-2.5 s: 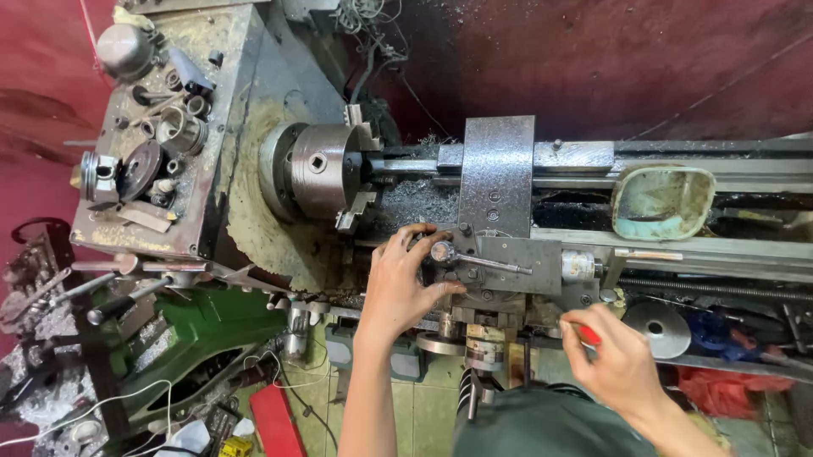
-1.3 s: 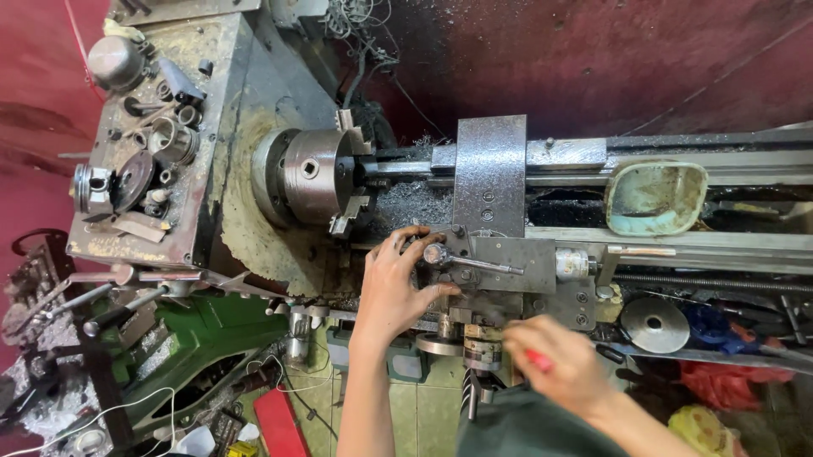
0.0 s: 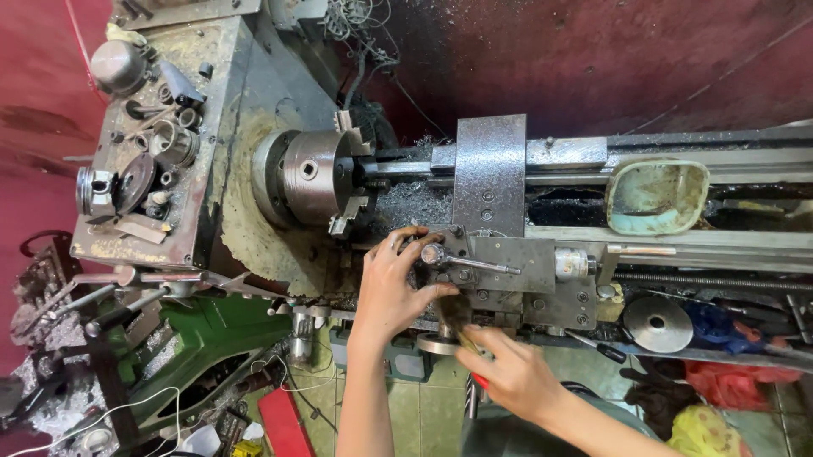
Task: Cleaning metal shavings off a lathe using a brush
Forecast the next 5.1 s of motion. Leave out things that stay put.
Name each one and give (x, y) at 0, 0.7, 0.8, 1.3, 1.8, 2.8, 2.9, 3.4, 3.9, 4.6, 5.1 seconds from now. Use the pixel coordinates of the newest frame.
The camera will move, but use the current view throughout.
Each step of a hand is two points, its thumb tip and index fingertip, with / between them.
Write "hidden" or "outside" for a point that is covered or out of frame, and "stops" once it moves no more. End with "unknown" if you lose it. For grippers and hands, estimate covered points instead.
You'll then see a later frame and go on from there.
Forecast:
paintbrush with red-tipped wooden handle: (466, 343) (480, 351) (508, 350) (573, 317) (579, 325) (559, 338) (558, 341) (551, 337) (552, 335) (573, 358) (594, 342)
right hand: (497, 356)/(463, 354) (504, 353)/(475, 353) (517, 363)/(506, 355) (576, 326)/(561, 305) (575, 334)/(568, 318) (604, 376)/(557, 353) (606, 374)/(566, 365) (578, 379)/(557, 365) (584, 372)/(554, 354) (575, 386)/(575, 371) (605, 350)/(599, 340)

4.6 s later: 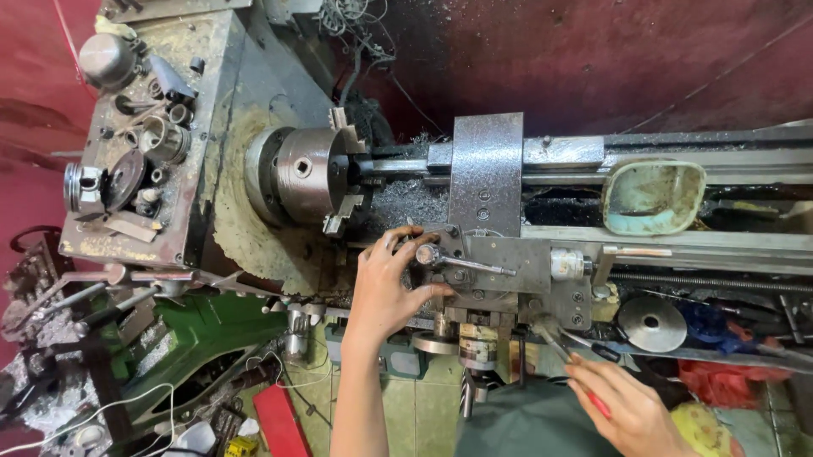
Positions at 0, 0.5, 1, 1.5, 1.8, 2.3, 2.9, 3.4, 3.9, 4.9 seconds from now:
paintbrush with red-tipped wooden handle: (568, 359) (589, 343) (593, 343) (591, 348) (580, 342) (620, 337) (652, 288) (668, 275) (651, 281) (616, 315)
right hand: (570, 387)/(570, 372) (599, 351)/(593, 341) (604, 352)/(597, 339) (605, 355)/(595, 346) (591, 346)/(584, 341) (624, 360)/(620, 342) (659, 287)/(654, 281) (676, 275)/(671, 268) (659, 281)/(653, 273) (622, 319)/(615, 307)

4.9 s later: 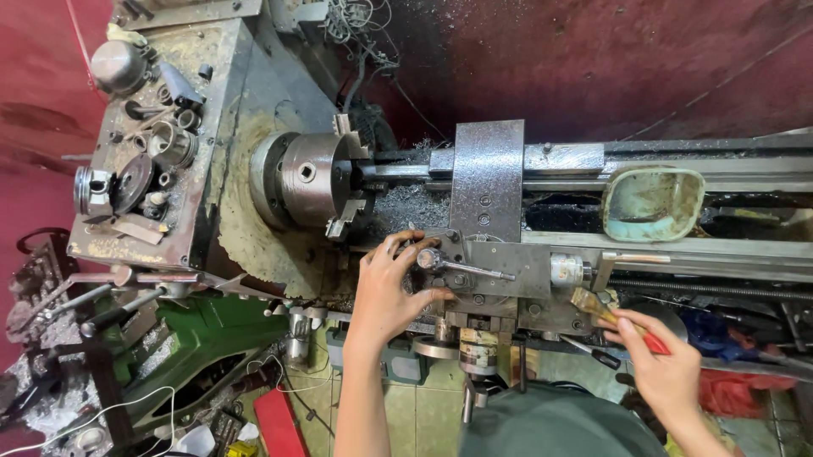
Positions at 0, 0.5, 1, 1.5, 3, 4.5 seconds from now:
paintbrush with red-tipped wooden handle: (616, 321) (569, 315) (583, 331) (590, 352) (483, 358) (486, 358)
right hand: (621, 325)/(615, 314) (570, 318)/(564, 302) (589, 337)/(583, 325) (595, 360)/(587, 351) (480, 363)/(477, 348) (482, 361)/(480, 350)

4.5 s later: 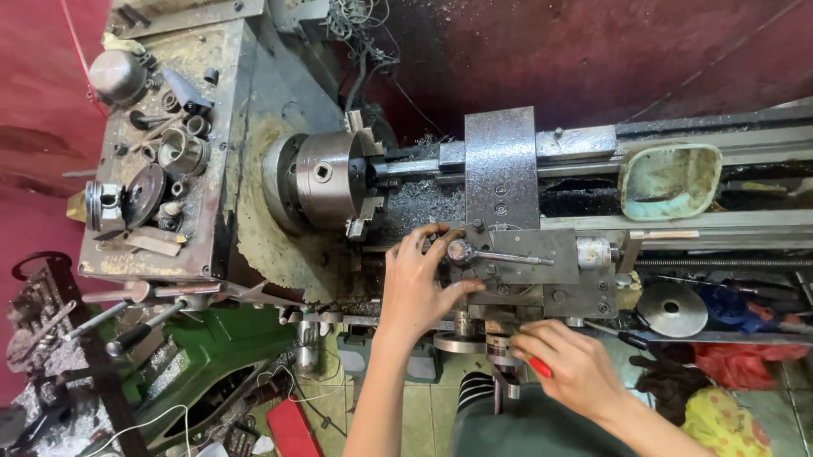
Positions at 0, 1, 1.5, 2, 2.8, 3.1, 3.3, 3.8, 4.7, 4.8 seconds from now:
paintbrush with red-tipped wooden handle: (522, 349) (524, 328) (590, 275) (614, 245) (596, 235) (583, 226) (572, 230) (563, 228) (554, 241) (573, 243)
right hand: (518, 352)/(515, 341) (521, 339)/(517, 326) (591, 272)/(588, 267) (617, 241)/(614, 239) (600, 231)/(594, 231) (581, 221)/(578, 224) (564, 225)/(562, 228) (569, 218)/(564, 225) (556, 240)/(551, 241) (570, 235)/(565, 238)

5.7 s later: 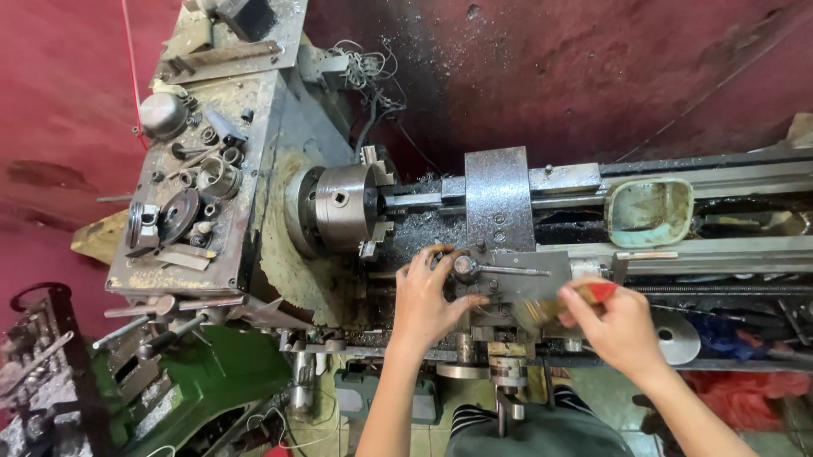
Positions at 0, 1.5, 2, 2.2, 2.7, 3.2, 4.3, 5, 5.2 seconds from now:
paintbrush with red-tipped wooden handle: (568, 301) (523, 313) (556, 307) (545, 299) (546, 265) (556, 267) (550, 252) (534, 254) (563, 246)
left hand: (486, 302)/(461, 256) (486, 300)/(461, 255) (486, 300)/(461, 258) (488, 300)/(460, 261) (487, 303)/(464, 254) (486, 303)/(463, 252) (485, 302)/(439, 235) stops
right hand: (566, 295)/(566, 299) (531, 305)/(521, 306) (567, 298)/(557, 300) (556, 287)/(545, 293) (559, 259)/(553, 262) (556, 261)/(545, 268) (543, 246)/(534, 252) (537, 257)/(531, 259) (561, 241)/(556, 245)

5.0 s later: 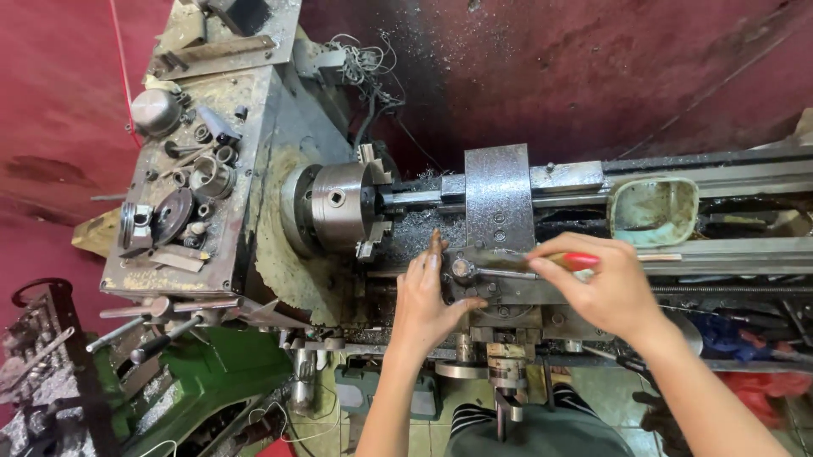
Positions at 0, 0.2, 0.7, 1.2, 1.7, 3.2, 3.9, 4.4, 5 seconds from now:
paintbrush with red-tipped wooden handle: (533, 260) (564, 252) (558, 256) (561, 251) (562, 254) (569, 275) (553, 254) stops
left hand: (483, 305)/(437, 238) (483, 305)/(437, 238) (484, 304)/(434, 231) (496, 304)/(455, 230) (515, 276)/(503, 275) (465, 286)/(451, 263) (465, 281)/(453, 260) (465, 281)/(454, 264) (501, 412)/(496, 409)
right hand: (537, 263)/(530, 264) (562, 247)/(556, 251) (550, 255)/(545, 259) (566, 240)/(559, 241) (566, 243)/(557, 246) (568, 281)/(560, 278) (560, 258)/(562, 249) (559, 253)/(560, 245) (556, 261)/(557, 255)

